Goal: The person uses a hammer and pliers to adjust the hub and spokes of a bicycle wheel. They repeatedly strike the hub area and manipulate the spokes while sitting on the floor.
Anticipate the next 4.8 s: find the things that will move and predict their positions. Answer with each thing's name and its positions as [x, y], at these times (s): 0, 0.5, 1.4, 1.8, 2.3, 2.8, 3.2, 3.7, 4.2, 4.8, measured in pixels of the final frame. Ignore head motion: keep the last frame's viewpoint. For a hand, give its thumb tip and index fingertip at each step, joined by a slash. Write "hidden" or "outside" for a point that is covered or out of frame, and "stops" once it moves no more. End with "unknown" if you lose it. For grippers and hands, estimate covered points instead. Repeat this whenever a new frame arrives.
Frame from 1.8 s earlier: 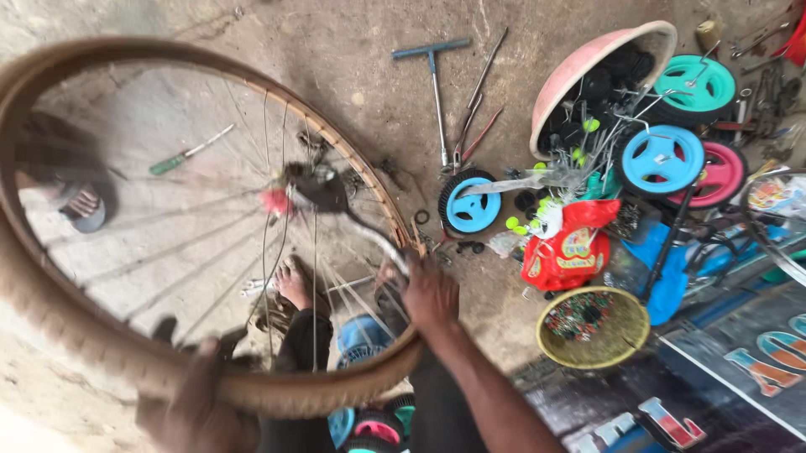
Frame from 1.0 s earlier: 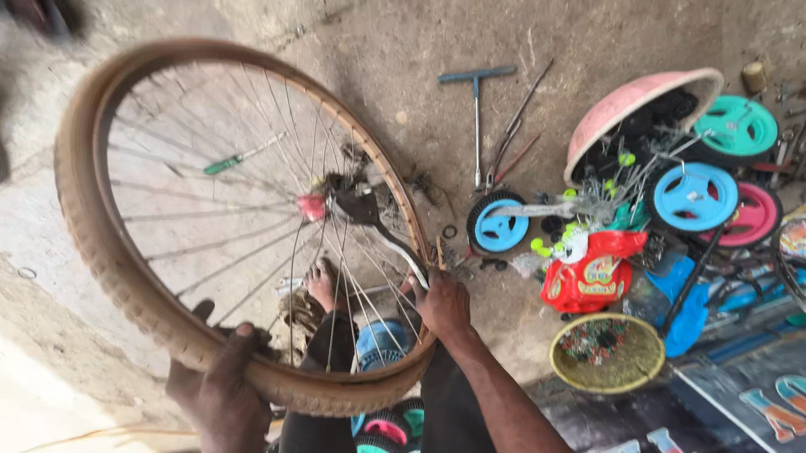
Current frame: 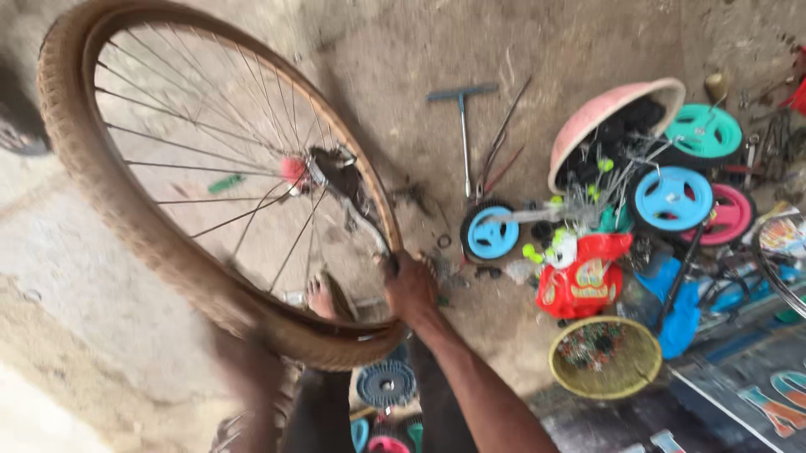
bicycle wheel with tan tire: [233, 182] [245, 193] [205, 163] [211, 165] [214, 173] [226, 193] [207, 183] [196, 175] [199, 182] [216, 165]
long-handled metal freewheel wrench: [353, 201] [354, 188] [278, 143] [266, 153] [303, 185] [301, 196] [270, 180] [277, 181] [288, 190] [294, 182]
left hand: [248, 294]/[230, 268] [408, 327]/[405, 299] [164, 270]/[228, 216] [155, 300]/[186, 255] [245, 285]/[247, 274] [293, 284]/[297, 285] [222, 240]/[231, 244] [234, 273]/[236, 267] [248, 269]/[251, 272] [292, 233]/[293, 234]
right hand: [377, 257]/[391, 264] [413, 228]/[411, 229] [368, 260]/[383, 206] [364, 276]/[365, 238] [336, 323]/[361, 278] [346, 281]/[341, 258] [258, 264]/[259, 255] [338, 160]/[322, 132] [383, 252]/[379, 230] [333, 272]/[320, 234]

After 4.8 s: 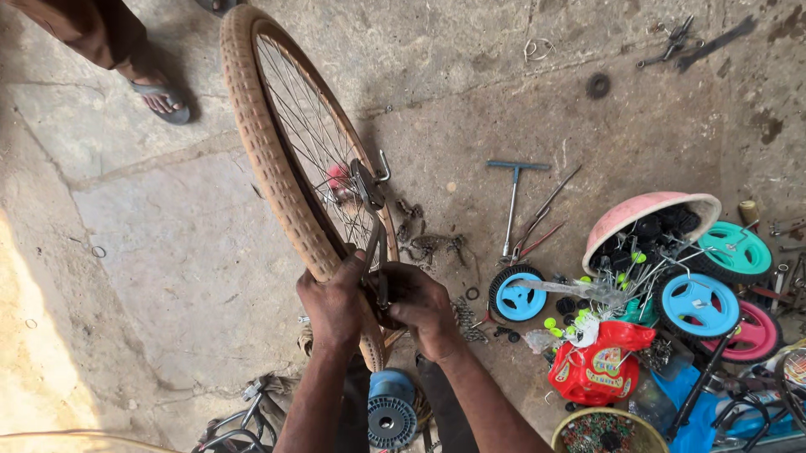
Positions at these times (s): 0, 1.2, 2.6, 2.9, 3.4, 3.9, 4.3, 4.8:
bicycle wheel with tan tire: [315, 186] [358, 159] [309, 197] [267, 255] [357, 231] [375, 201] [377, 194] [380, 220]
long-handled metal freewheel wrench: [373, 214] [398, 191] [350, 222] [285, 238] [376, 258] [395, 213] [392, 209] [387, 227]
left hand: [360, 256]/[358, 258] [363, 187]/[354, 198] [292, 268]/[282, 265] [181, 325]/[202, 316] [360, 347]/[372, 329] [401, 303]/[424, 293] [421, 282]/[429, 290] [369, 217]/[361, 211]
right hand: [388, 298]/[381, 263] [387, 229]/[382, 229] [406, 281]/[402, 282] [436, 311]/[431, 309] [484, 276]/[482, 270] [502, 313]/[489, 302] [476, 335]/[471, 327] [479, 329]/[479, 321]

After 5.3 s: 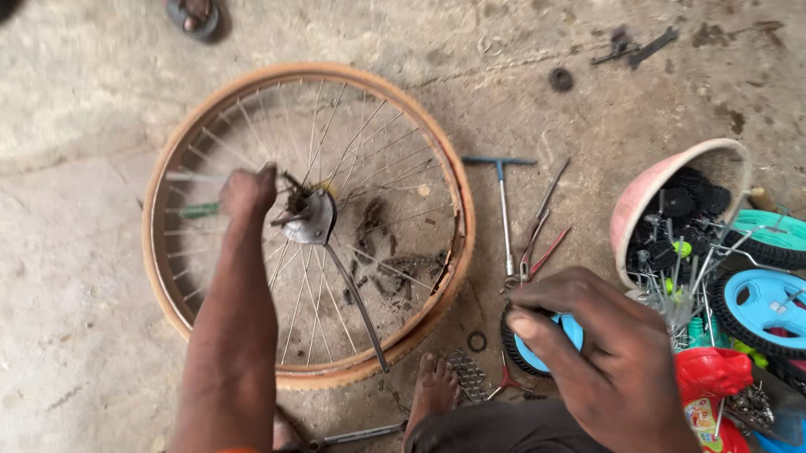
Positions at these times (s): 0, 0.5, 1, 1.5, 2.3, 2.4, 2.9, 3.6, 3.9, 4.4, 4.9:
long-handled metal freewheel wrench: [324, 243] [327, 242] [332, 258] [330, 257] [335, 259] [331, 259] [337, 270] [332, 262] [331, 258] [339, 273] [337, 272]
left hand: [277, 161]/[250, 181] [347, 164]/[360, 159] [286, 180]/[284, 179] [310, 222]/[294, 229] [311, 239]/[292, 246] [322, 229]/[312, 238] [352, 230]/[344, 218] [277, 205]/[280, 209] [299, 213]/[280, 223] [369, 200]/[368, 197] [350, 226]/[336, 219]
right hand: [518, 323]/[522, 302] [525, 326]/[532, 305] [496, 306]/[501, 287] [406, 244]/[411, 222] [333, 307]/[352, 292] [332, 305]/[345, 290] [325, 304]/[341, 293] [326, 305]/[339, 294] [329, 301]/[349, 288] [327, 301]/[358, 282] [327, 302]/[344, 303]

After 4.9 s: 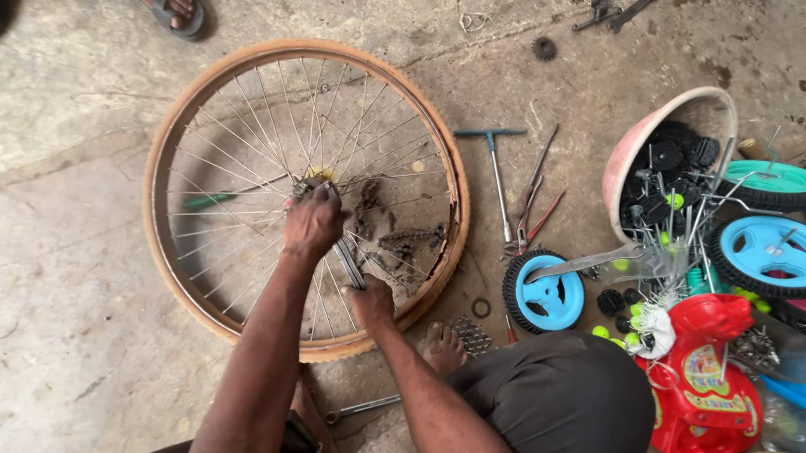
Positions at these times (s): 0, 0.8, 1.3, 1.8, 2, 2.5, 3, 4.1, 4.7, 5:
long-handled metal freewheel wrench: [343, 252] [337, 239] [361, 235] [408, 229] [408, 230] [402, 230] [401, 230] [396, 230] stops
left hand: [351, 206]/[337, 201] [336, 223]/[329, 228] [290, 164]/[280, 167] [292, 180]/[293, 175] [192, 142]/[188, 133] [294, 164]/[289, 166] [297, 158]/[294, 163] [310, 198]/[312, 182] [299, 184]/[304, 183] [293, 188]/[306, 190]
right hand: [335, 280]/[352, 280] [331, 277]/[337, 279] [369, 284]/[374, 289] [393, 272]/[395, 276] [392, 271]/[393, 271] [390, 274]/[391, 277] stops

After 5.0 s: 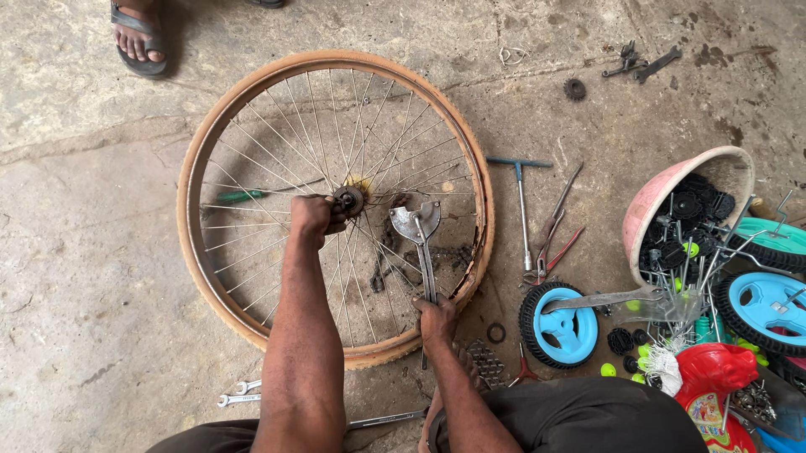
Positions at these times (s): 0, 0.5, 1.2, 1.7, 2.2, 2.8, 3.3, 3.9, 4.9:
long-handled metal freewheel wrench: [422, 249] [422, 248] [418, 249] [399, 226] [395, 229] [387, 243] [403, 224] [421, 194] hidden
left hand: [329, 196]/[340, 200] [327, 157]/[335, 163] [309, 247]/[297, 250] [350, 272]/[329, 275] [366, 245]/[373, 255] [343, 262]/[314, 271] [395, 243]/[391, 254] [410, 170]/[433, 192] [349, 317]/[334, 315]
right hand: [414, 295]/[416, 298] [413, 292]/[414, 297] [412, 287]/[413, 292] [387, 266]/[392, 263] [387, 262]/[385, 266] [372, 287]/[369, 284] [393, 294]/[388, 289] [385, 268]/[385, 263] [567, 378]/[554, 374]

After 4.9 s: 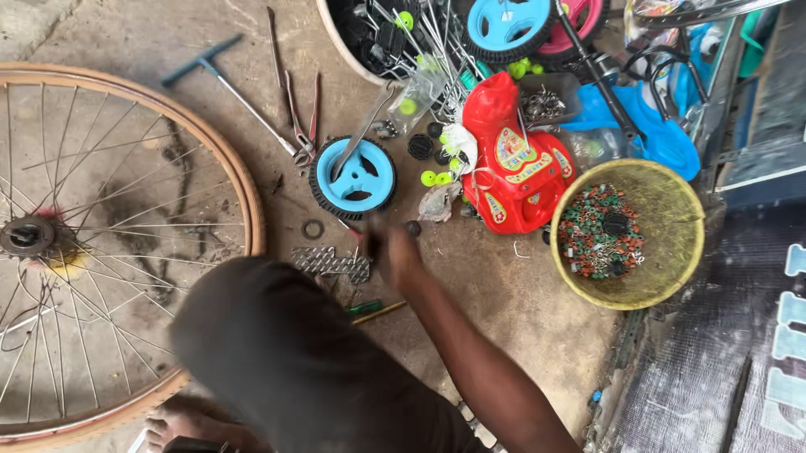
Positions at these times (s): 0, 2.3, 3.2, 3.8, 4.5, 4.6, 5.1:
left hand: [99, 357]/[99, 363] outside outside outside outside outside outside
right hand: [374, 221]/[364, 226] outside outside outside outside outside [29, 242]/[35, 228]

